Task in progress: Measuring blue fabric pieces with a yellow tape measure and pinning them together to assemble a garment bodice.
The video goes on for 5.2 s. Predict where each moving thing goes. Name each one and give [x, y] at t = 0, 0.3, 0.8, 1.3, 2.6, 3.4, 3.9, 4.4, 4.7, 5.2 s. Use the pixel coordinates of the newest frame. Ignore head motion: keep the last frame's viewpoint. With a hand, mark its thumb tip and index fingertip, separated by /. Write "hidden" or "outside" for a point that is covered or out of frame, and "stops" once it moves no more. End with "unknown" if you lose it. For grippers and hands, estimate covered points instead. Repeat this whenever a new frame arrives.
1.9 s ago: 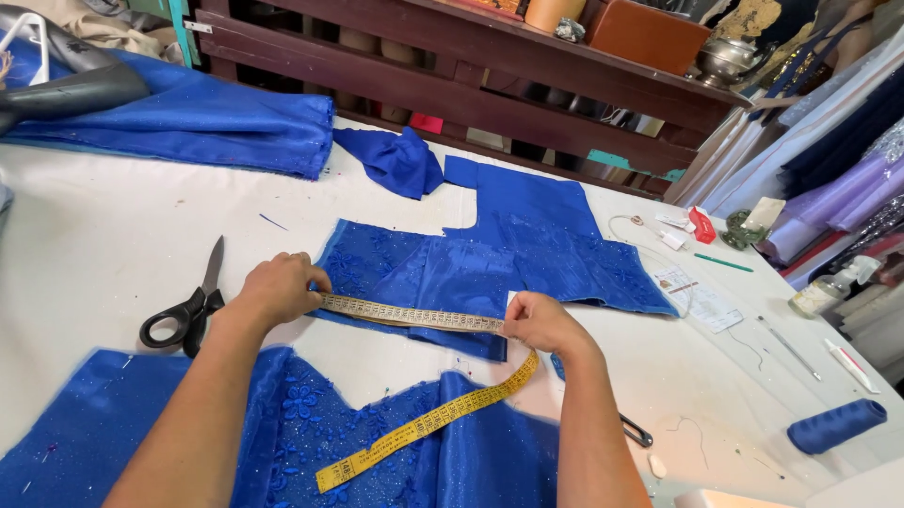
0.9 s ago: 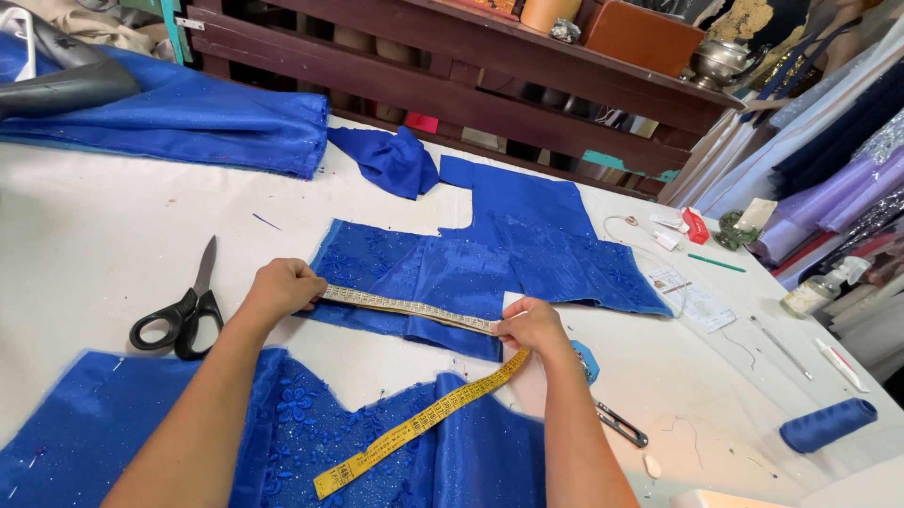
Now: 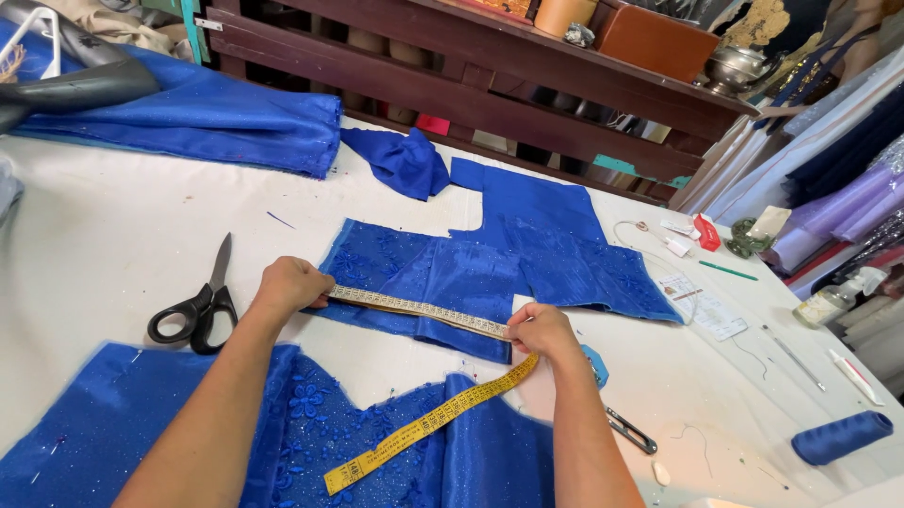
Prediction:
yellow tape measure: [473, 325] [474, 324] [473, 324] [475, 324] [474, 323] [473, 323] [475, 325] [468, 275] [465, 325] [326, 191]
left hand: [327, 288]/[326, 289] [327, 286]/[327, 288] [325, 285]/[326, 288] [324, 289]/[324, 290] [315, 290]/[311, 286] [318, 290]/[317, 288] [321, 290]/[321, 288] [363, 237]/[363, 232] [465, 317]/[488, 275] [291, 122]/[290, 109]
right hand: [510, 336]/[508, 328] [513, 336]/[508, 328] [512, 335]/[508, 327] [511, 337]/[510, 330] [512, 338]/[510, 332] [513, 338]/[511, 331] [513, 337]/[511, 331] [509, 286]/[507, 267] [476, 277]/[482, 269] [508, 305]/[508, 289]

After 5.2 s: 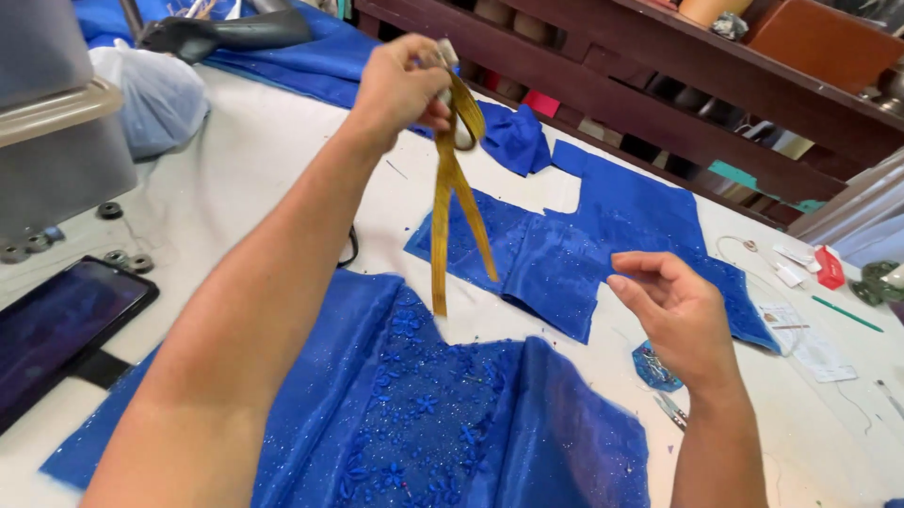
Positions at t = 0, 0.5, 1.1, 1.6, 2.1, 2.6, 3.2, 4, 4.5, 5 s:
yellow tape measure: [452, 148] [325, 165] stops
large blue bodice panel with lace center: [424, 423] [424, 423] [424, 423] [424, 423] [421, 419] [433, 422] [449, 381] [443, 397] [508, 254] [425, 432]
black-handled scissors: [349, 247] [343, 217] [289, 211] stops
left hand: [446, 78]/[448, 66] [341, 247]/[347, 219] [327, 272]/[347, 239] [248, 335]/[192, 304] [254, 325]/[218, 306] [232, 332]/[210, 333] [205, 241]/[196, 285] [287, 279]/[249, 261] [197, 118]/[227, 70] [146, 374]/[132, 374]
right hand: [614, 280]/[615, 266] [587, 347]/[579, 336] outside/[471, 499] [612, 495]/[668, 458] [622, 482]/[633, 484] [647, 491]/outside [710, 443]/[700, 487] [631, 405]/[657, 404] [805, 317]/[810, 315] outside

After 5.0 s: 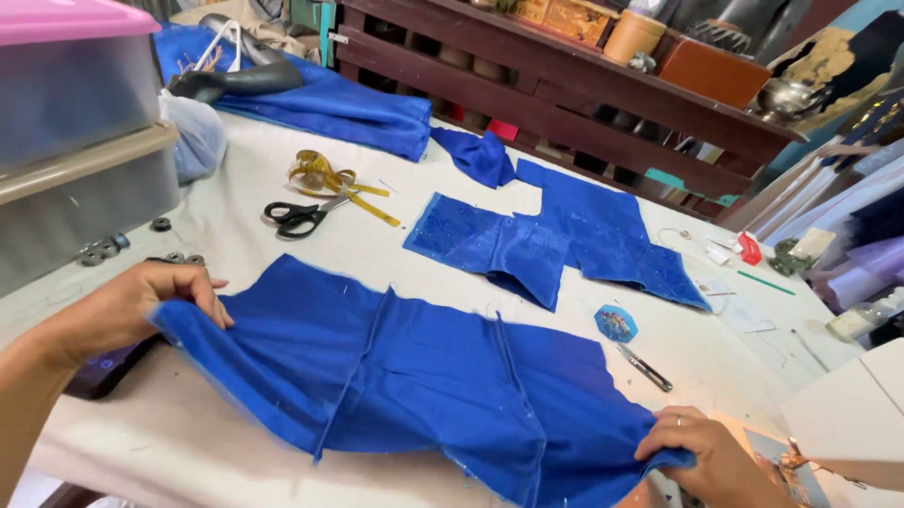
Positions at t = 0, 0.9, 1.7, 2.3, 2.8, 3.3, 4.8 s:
large blue bodice panel with lace center: [431, 381] [420, 390] [419, 428] [425, 427] [425, 393] [426, 389] [423, 404]
left hand: [218, 329]/[209, 328] [178, 367]/[198, 362] outside/[328, 495] outside/[334, 476] [314, 387]/[324, 405] [320, 411]/[336, 401] [275, 475]/[306, 469]
right hand: [655, 462]/[641, 460] [639, 487]/[604, 483] outside outside/[506, 506] [572, 462]/[568, 465] [570, 430]/[562, 447] [574, 486]/[564, 475]

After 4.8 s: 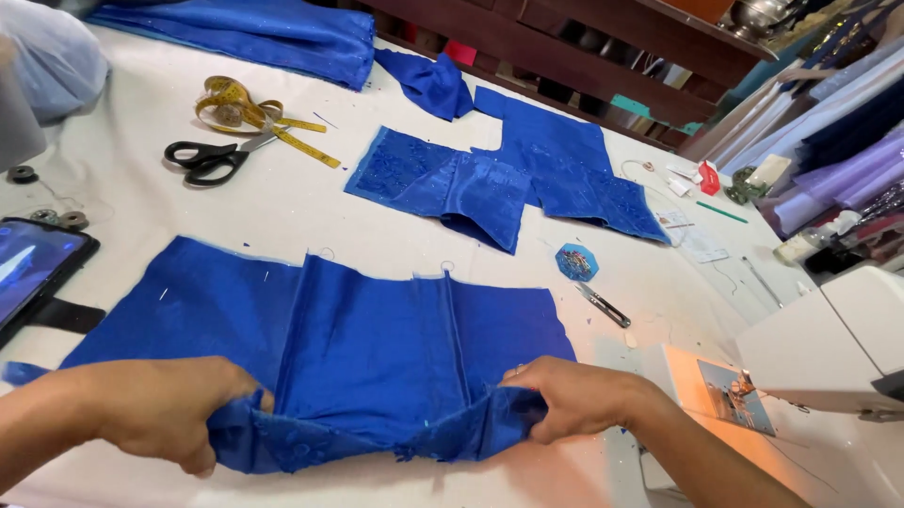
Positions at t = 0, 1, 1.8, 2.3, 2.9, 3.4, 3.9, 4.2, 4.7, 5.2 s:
large blue bodice panel with lace center: [370, 367] [377, 391] [393, 400] [395, 402] [387, 365] [445, 181] [475, 220] [457, 229] stops
left hand: [196, 462]/[237, 449] [247, 500]/[280, 476] outside/[259, 473] outside/[102, 416] [83, 272]/[105, 275] [134, 16]/[135, 38] [190, 28]/[180, 52] [225, 69]/[223, 69] [232, 74]/[227, 97] [250, 131]/[262, 123]
right hand: [535, 435]/[525, 424] [538, 495]/[491, 450] [562, 503]/[519, 453] unknown

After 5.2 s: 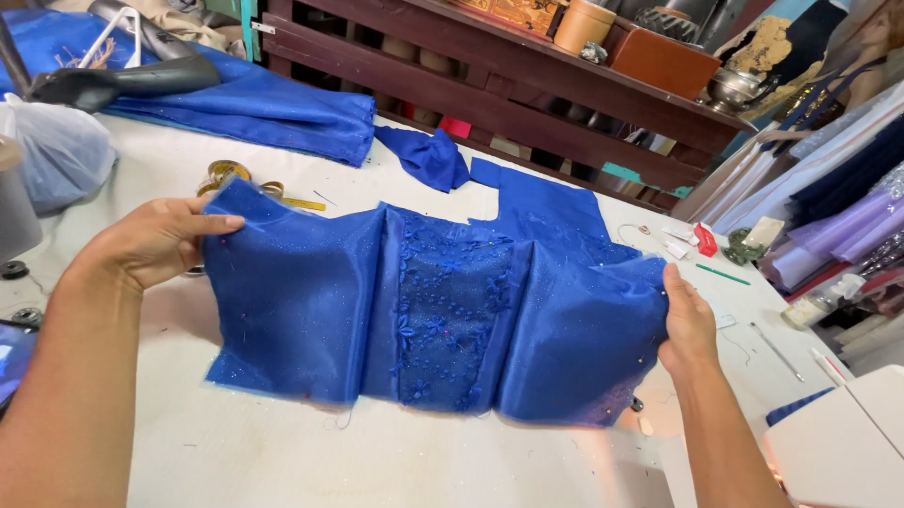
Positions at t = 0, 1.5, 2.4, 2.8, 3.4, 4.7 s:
large blue bodice panel with lace center: [449, 313] [457, 292] [444, 316] [445, 314] [447, 316] [432, 351]
left hand: [241, 225]/[254, 215] [221, 167]/[225, 182] [220, 192]/[206, 217] [219, 183]/[222, 194] [220, 182]/[219, 194] [245, 243]/[243, 270]
right hand: [666, 263]/[657, 271] [664, 274]/[665, 273] [633, 278]/[637, 279] [635, 278]/[639, 278] [636, 278]/[641, 278] [601, 308]/[598, 319]

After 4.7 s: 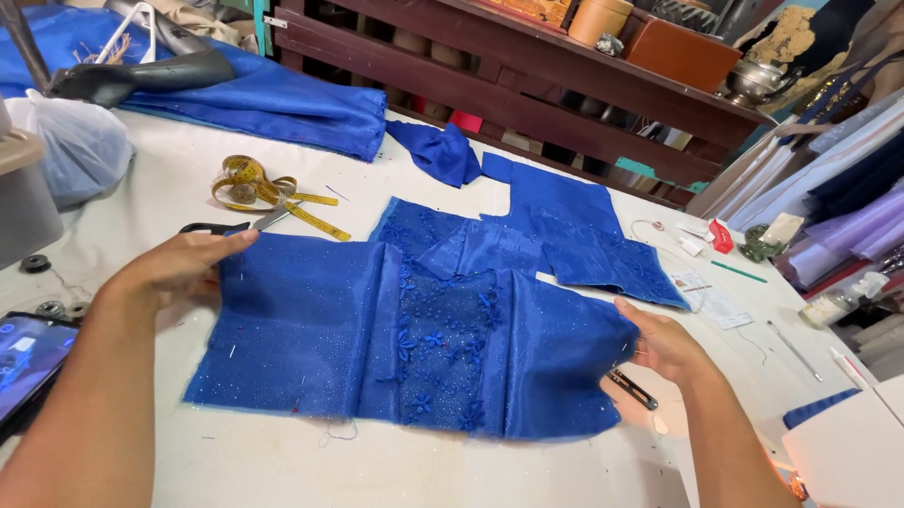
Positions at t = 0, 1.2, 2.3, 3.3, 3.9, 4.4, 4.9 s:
large blue bodice panel with lace center: [442, 343] [443, 319] [440, 312] [435, 310] stops
left hand: [259, 235]/[257, 261] [266, 249]/[259, 259] [238, 220]/[225, 236] [249, 228]/[238, 255] [249, 226]/[237, 254] [249, 226]/[236, 253] [244, 224]/[241, 246]
right hand: [612, 302]/[609, 314] [604, 338]/[613, 335] [623, 319]/[619, 326] [612, 317]/[611, 325] stops

